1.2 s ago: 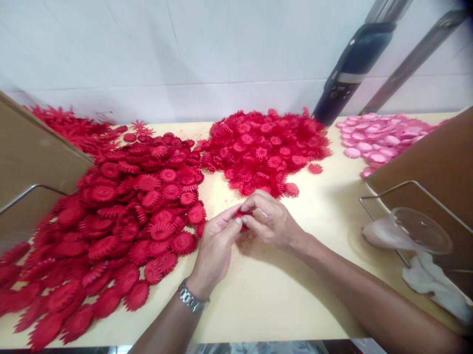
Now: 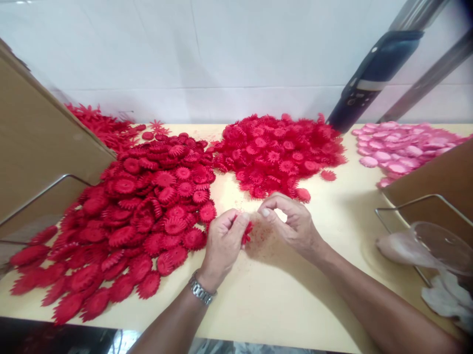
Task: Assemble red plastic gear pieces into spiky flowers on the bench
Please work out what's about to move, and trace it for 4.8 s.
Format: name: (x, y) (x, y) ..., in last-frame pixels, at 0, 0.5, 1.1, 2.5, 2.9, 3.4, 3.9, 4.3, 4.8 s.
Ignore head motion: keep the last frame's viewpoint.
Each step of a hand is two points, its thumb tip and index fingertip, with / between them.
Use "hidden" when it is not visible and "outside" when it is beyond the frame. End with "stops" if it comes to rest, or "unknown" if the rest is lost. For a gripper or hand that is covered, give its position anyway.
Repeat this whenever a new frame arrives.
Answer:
red spiky flower stack: (246, 232) (254, 226) (249, 224) (251, 223) (252, 231) (256, 227) (247, 227) (256, 222) (247, 224)
left hand: (248, 214)/(243, 233) (261, 222)/(255, 233) (254, 218)/(248, 226) (255, 222)/(249, 230) (254, 215)/(250, 232) (257, 222)/(252, 227) (252, 216)/(245, 233) (252, 219)/(253, 232) (253, 220)/(246, 229)
right hand: (262, 212)/(261, 217) (262, 215)/(262, 224) (281, 192)/(273, 184) (288, 186)/(284, 179) (255, 223)/(259, 228) (297, 180)/(294, 183) (251, 227)/(255, 227) (258, 217)/(260, 225) (252, 227)/(256, 226)

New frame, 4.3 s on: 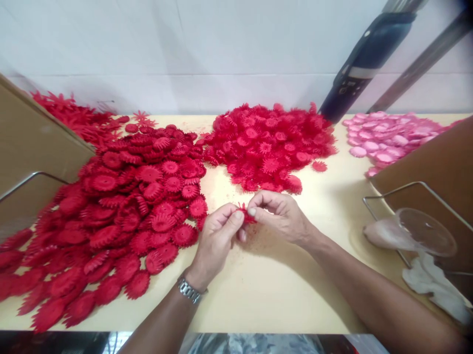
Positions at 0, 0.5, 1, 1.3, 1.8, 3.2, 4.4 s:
red spiky flower stack: (246, 216) (237, 218) (244, 213) (236, 204) (250, 205) (245, 214) (242, 207)
left hand: (243, 213)/(243, 226) (244, 214)/(237, 223) (234, 209)/(234, 223) (228, 204)/(227, 212) (236, 207)/(235, 213) (246, 216)/(245, 219) (234, 209)/(233, 211)
right hand: (248, 211)/(250, 219) (242, 221)/(247, 220) (248, 208)/(253, 216) (261, 195)/(263, 201) (262, 182)/(244, 211) (243, 218)/(263, 227) (249, 207)/(250, 212)

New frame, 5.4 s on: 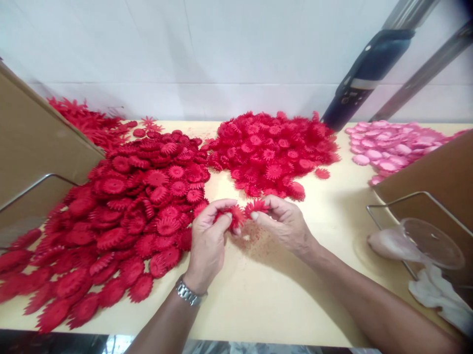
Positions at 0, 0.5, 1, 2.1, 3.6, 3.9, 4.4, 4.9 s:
red spiky flower stack: (242, 213) (249, 215) (250, 213) (252, 220) hidden hidden hidden hidden
red gear-shaped flower piece: hidden hidden hidden hidden hidden hidden (209, 206) (230, 237)
left hand: (235, 214)/(234, 205) (244, 219)/(243, 222) (241, 220)/(241, 227) (248, 218)/(247, 228) (152, 188)/(169, 185) (170, 280)/(180, 262) (180, 269)/(188, 249) (224, 231)/(220, 239)
right hand: (252, 215)/(253, 217) (254, 218)/(254, 223) (251, 214)/(253, 217) (245, 223)/(263, 228) (254, 187)/(247, 186) (203, 225)/(203, 211) (209, 213)/(205, 208) (239, 243)/(234, 239)

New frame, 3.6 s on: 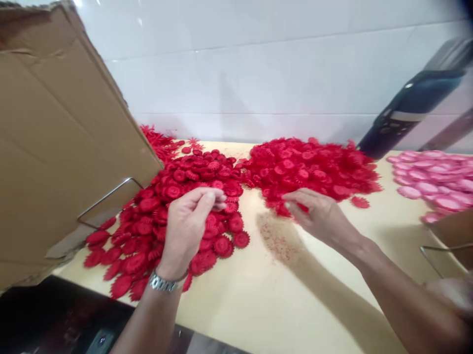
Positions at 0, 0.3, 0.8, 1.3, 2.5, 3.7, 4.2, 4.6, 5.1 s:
red gear-shaped flower piece: hidden hidden (247, 217) (268, 245) (468, 276) outside (395, 264) (317, 245) (269, 236)
left hand: (215, 196)/(224, 195) (213, 274)/(221, 261) (219, 267)/(227, 251) (262, 240)/(258, 246) (309, 252)/(299, 257) (305, 243)/(300, 252) (300, 244)/(300, 255) (301, 226)/(318, 230) (259, 198)/(266, 229)
right hand: (289, 205)/(281, 203) (236, 233)/(237, 221) (248, 222)/(243, 218) (280, 251)/(271, 248) outside outside unknown

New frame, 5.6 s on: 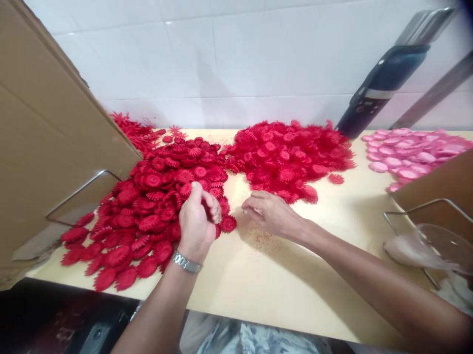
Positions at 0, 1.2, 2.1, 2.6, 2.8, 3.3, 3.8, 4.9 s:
red gear-shaped flower piece: (208, 211) (198, 223) (201, 226) (206, 229) (209, 230) (214, 232) (217, 233) (214, 238)
red gear-shaped flower piece: (224, 206) (237, 201) (235, 207) (223, 214) (236, 204) (260, 231) (250, 214) (252, 234)
left hand: (197, 181)/(208, 204) (191, 202)/(206, 222) (195, 204)/(208, 224) (232, 223)/(240, 248) (225, 219)/(236, 233) (209, 214)/(224, 227) (213, 214)/(227, 228) (212, 222)/(225, 234)
right hand: (248, 207)/(245, 212) (241, 204)/(233, 197) (236, 215)/(236, 217) (231, 228)/(228, 225) (243, 208)/(237, 210) (267, 242)/(264, 247) (257, 215)/(257, 223) (255, 246)/(257, 251)

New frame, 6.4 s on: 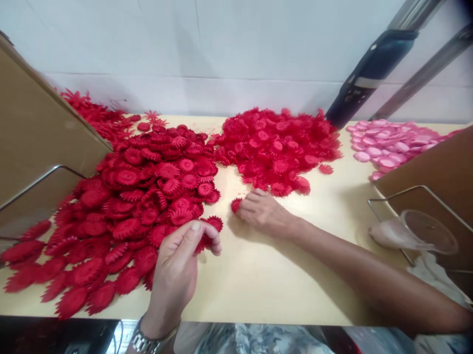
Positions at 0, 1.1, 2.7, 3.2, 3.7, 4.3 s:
red gear-shaped flower piece: (202, 242) (211, 235) hidden hidden (262, 197) (257, 188)
red gear-shaped flower piece: (236, 206) (226, 187) (221, 188) stops
left hand: (200, 225)/(215, 238) (210, 209)/(219, 234) (229, 164)/(236, 150) (226, 166)/(234, 155) (250, 171)/(265, 158) (241, 162)/(263, 168)
right hand: (239, 215)/(243, 220) (230, 191)/(231, 195) (246, 177)/(235, 155) (248, 181)/(236, 158) (260, 148)/(256, 128) (272, 173)/(267, 159)

